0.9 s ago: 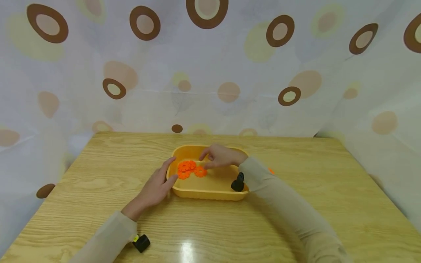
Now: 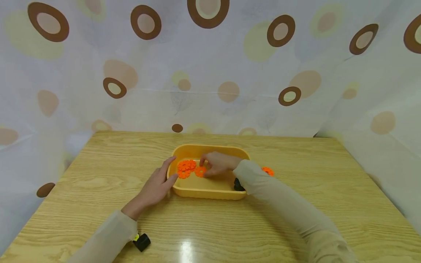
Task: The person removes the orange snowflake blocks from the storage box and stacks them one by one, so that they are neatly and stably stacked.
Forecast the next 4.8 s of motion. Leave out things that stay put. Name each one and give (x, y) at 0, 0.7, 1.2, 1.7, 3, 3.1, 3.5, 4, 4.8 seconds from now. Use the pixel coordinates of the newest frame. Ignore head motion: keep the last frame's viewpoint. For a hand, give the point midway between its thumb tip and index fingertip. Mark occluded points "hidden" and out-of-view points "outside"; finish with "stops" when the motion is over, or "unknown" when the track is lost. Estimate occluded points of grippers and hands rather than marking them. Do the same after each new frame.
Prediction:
orange snowflake block: (201, 172) (201, 174) (202, 174) (202, 170) (217, 152) (220, 153) (232, 154) (252, 156) (267, 171)
right hand: (207, 169) (209, 172) (212, 174) (207, 166) (225, 148) (227, 148) (241, 150) (262, 154) (275, 167)

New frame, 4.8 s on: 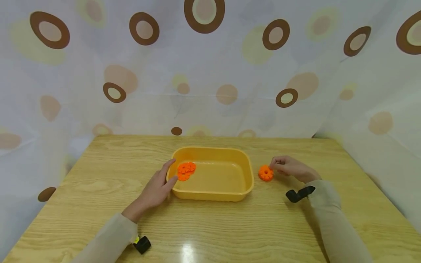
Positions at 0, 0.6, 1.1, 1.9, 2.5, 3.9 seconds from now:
right hand: (273, 167) (272, 168) (270, 168) (263, 149) (236, 145) (204, 155)

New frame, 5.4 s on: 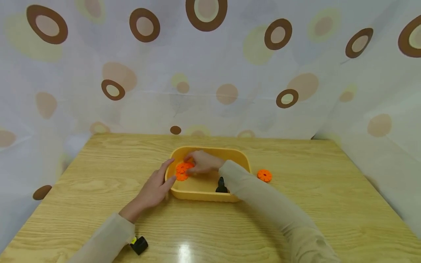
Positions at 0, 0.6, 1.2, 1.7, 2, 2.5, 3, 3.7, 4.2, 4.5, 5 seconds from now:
orange snowflake block: (183, 169) (183, 169) (184, 169) (184, 167) (186, 165) (186, 161) (183, 158) (194, 152) (209, 152) (217, 152) (236, 153)
right hand: (192, 166) (192, 167) (191, 167) (191, 166) (191, 165) (192, 160) (190, 157) (199, 153) (213, 153) (221, 152) (239, 154)

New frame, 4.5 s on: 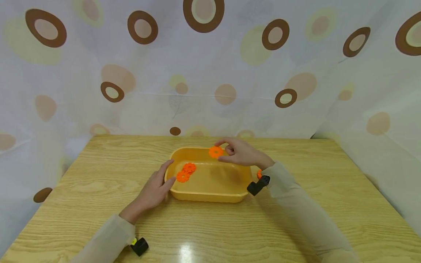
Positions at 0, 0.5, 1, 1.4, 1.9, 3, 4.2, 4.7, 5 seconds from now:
orange snowflake block: (216, 152) (235, 153) (252, 154) (261, 166) (265, 172) stops
right hand: (220, 153) (238, 154) (255, 156) (263, 167) (268, 171) (267, 168) (248, 155) (236, 157) (227, 154)

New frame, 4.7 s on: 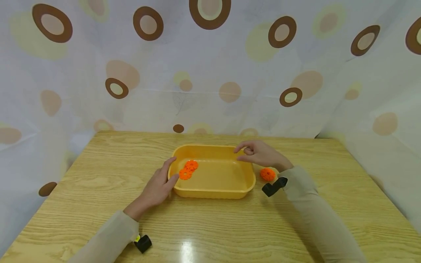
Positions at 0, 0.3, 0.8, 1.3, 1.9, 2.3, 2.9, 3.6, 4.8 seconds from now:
right hand: (239, 155) (231, 153) (218, 151) (210, 153) (203, 157) (199, 160) (197, 163) stops

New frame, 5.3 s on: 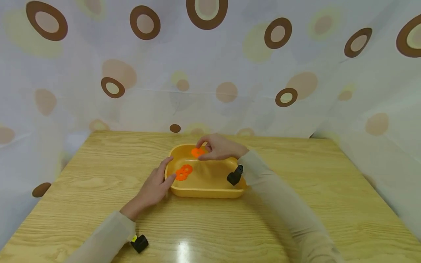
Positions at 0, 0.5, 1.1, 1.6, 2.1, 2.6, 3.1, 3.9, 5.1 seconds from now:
orange snowflake block: (198, 152) (216, 154) (240, 157) (251, 159) (262, 159) (265, 169) stops
right hand: (203, 154) (219, 155) (242, 158) (252, 160) (263, 160) (266, 168) (267, 171) (267, 169) (251, 151)

